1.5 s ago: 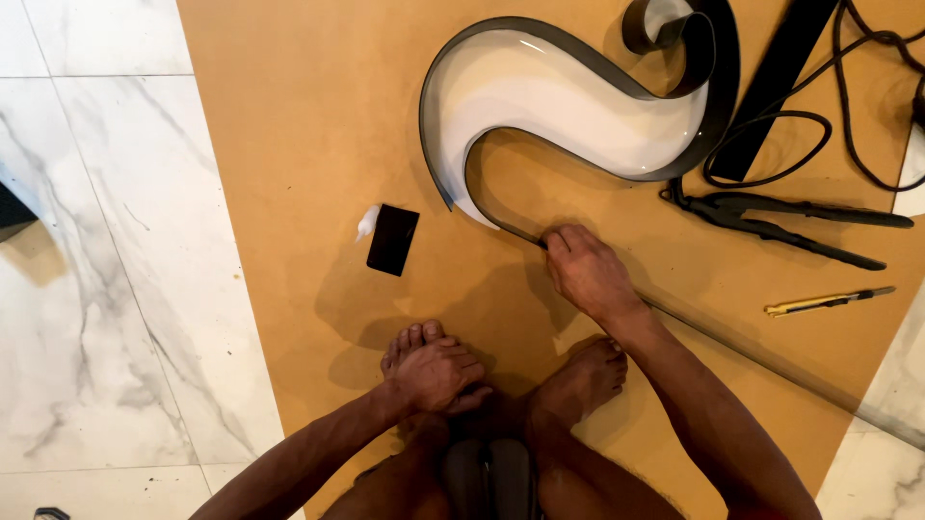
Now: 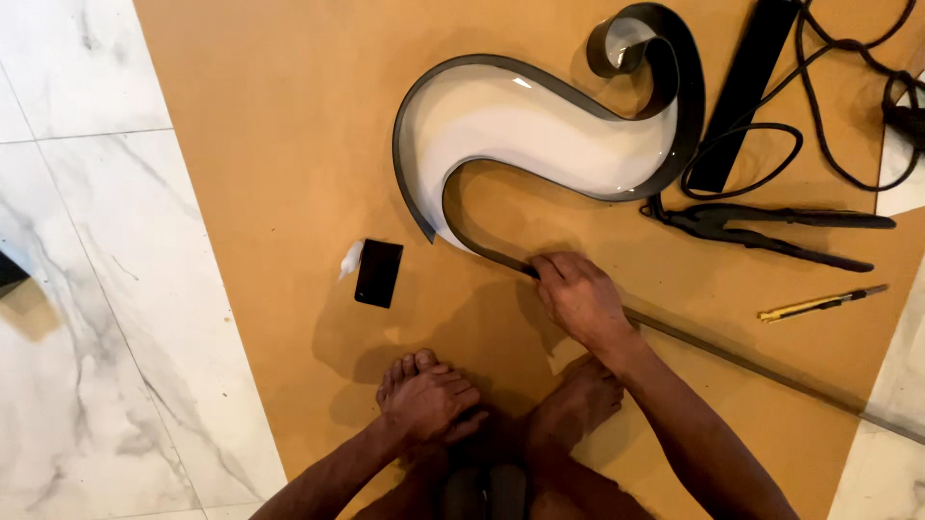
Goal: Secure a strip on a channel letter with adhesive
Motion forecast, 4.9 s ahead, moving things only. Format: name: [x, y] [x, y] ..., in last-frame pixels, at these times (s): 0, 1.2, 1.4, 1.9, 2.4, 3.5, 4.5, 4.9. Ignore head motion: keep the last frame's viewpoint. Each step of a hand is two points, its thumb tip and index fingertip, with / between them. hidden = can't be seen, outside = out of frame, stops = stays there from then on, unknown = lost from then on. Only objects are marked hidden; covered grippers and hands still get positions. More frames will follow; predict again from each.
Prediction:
left hand: [486, 419]/[466, 407] [486, 404]/[471, 394] [495, 347]/[476, 340] [484, 247]/[474, 284] [476, 241]/[467, 284] [473, 244]/[461, 285] [475, 242]/[467, 281] [474, 245]/[468, 279]
right hand: [542, 280]/[534, 259] [546, 280]/[539, 261] [544, 283]/[542, 266] [541, 279]/[540, 265] [538, 277]/[537, 258] [491, 253]/[497, 249] [494, 263]/[499, 248] [496, 262]/[501, 249]

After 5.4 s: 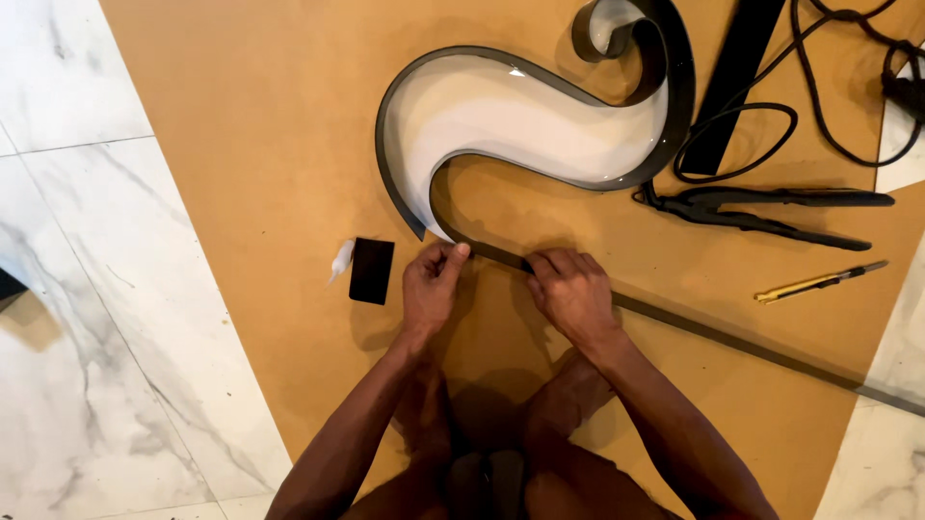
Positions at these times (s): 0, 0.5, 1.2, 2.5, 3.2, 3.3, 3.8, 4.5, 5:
small white glue bottle: [341, 259] [341, 259] [341, 259] [374, 289] [508, 328] [506, 322] [491, 323] stops
right hand: [534, 272]/[531, 260] [530, 271]/[529, 260] [532, 274]/[533, 260] [364, 293]/[358, 276] [495, 334]/[498, 319] [495, 330]/[498, 314] [496, 319]/[484, 308] [547, 282]/[550, 261] [556, 279]/[554, 266]

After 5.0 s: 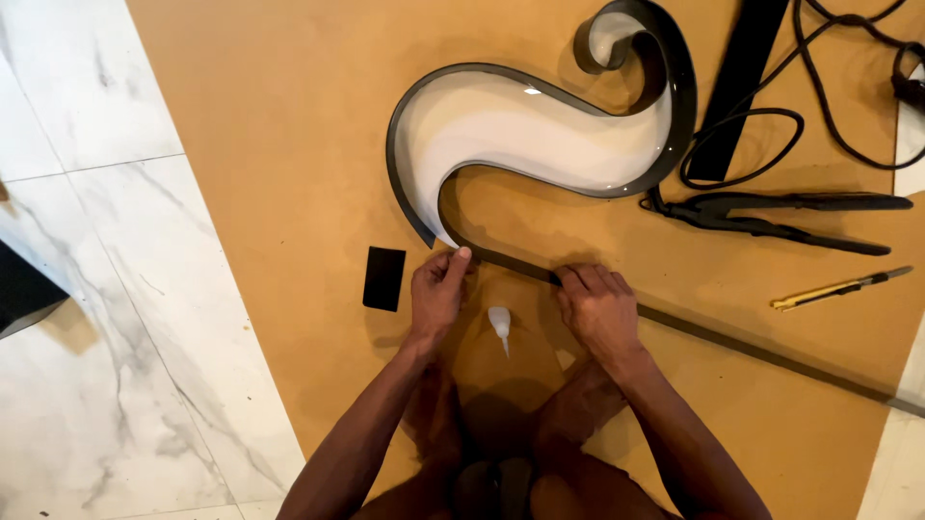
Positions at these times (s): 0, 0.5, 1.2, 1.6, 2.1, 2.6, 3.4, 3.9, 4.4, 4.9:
left hand: [466, 249]/[470, 277] [466, 250]/[470, 278] [464, 250]/[468, 280] [464, 250]/[467, 283] [465, 252]/[469, 283] [463, 251]/[465, 274] [461, 258]/[456, 292] [464, 255]/[454, 287] [464, 251]/[463, 274] [466, 249]/[473, 278]

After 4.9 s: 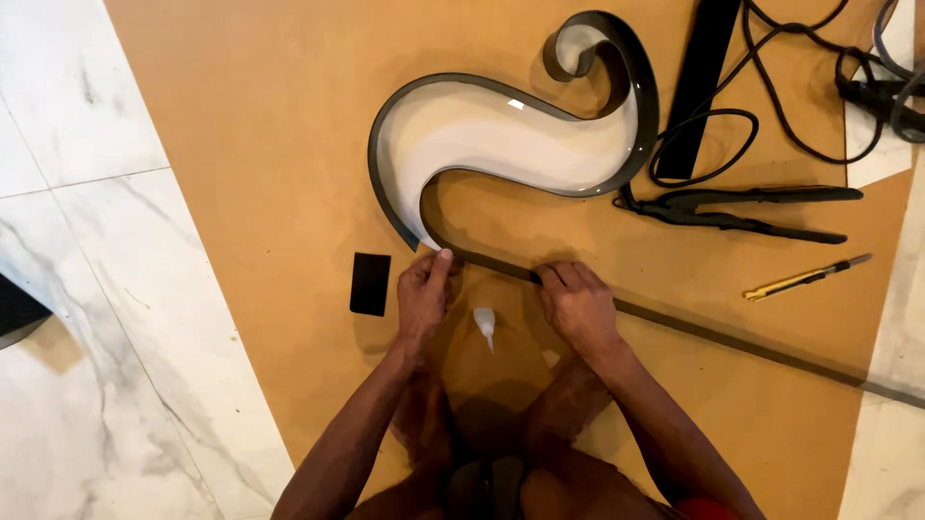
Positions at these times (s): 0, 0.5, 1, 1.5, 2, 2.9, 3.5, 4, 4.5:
small white glue bottle: [484, 322] [484, 322] [484, 322] [484, 322] [484, 322] [483, 325] [470, 302] [464, 295] [467, 293]
right hand: [546, 283]/[541, 272] [545, 282]/[540, 272] [545, 281]/[539, 271] [545, 285]/[541, 273] [544, 284]/[540, 264] [481, 347]/[492, 336] [470, 320]/[469, 319] [463, 307]/[469, 316] [464, 303]/[469, 309]

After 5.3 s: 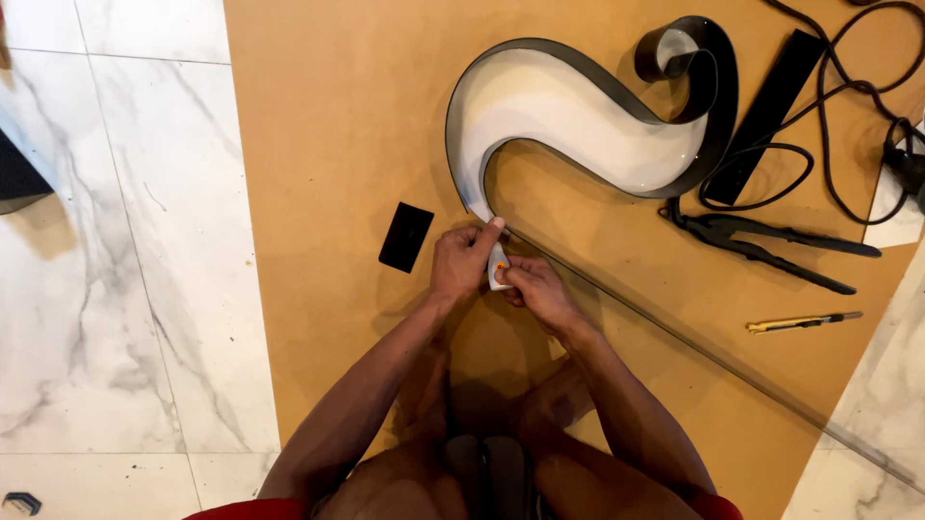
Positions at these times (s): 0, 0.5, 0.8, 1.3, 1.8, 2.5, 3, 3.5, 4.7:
small white glue bottle: [497, 267] [505, 280] [507, 281] [506, 286] [515, 309] [374, 225] [358, 220] stops
left hand: [498, 219]/[484, 256] [497, 220]/[483, 259] [497, 220]/[481, 260] [499, 220]/[480, 261] [499, 219]/[479, 259] [498, 215]/[452, 224] [494, 208]/[448, 220] [496, 222]/[479, 260] [495, 223]/[479, 262]
right hand: [495, 275]/[500, 281] [505, 292]/[509, 299] [504, 291]/[509, 299] [507, 304]/[508, 308] [510, 311]/[512, 294] [390, 225]/[390, 219] [400, 236]/[387, 200] [546, 264]/[551, 240] [555, 258]/[553, 254]

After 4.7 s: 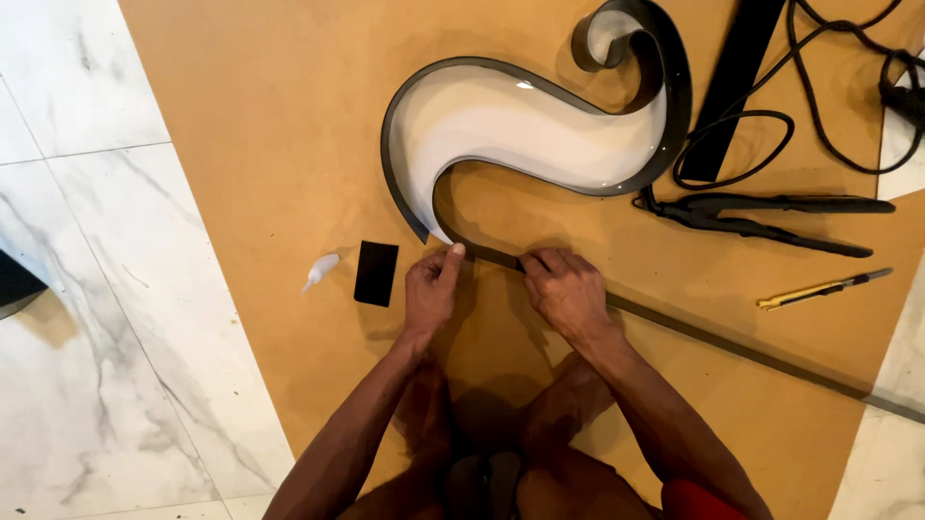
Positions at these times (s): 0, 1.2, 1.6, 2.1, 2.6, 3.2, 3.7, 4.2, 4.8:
left hand: [459, 248]/[450, 289] [472, 252]/[456, 287] [474, 251]/[459, 284] [475, 251]/[461, 284] [480, 252]/[462, 286] [481, 253]/[465, 282] [483, 256]/[466, 283] [482, 255]/[467, 282] [466, 280]/[462, 276]

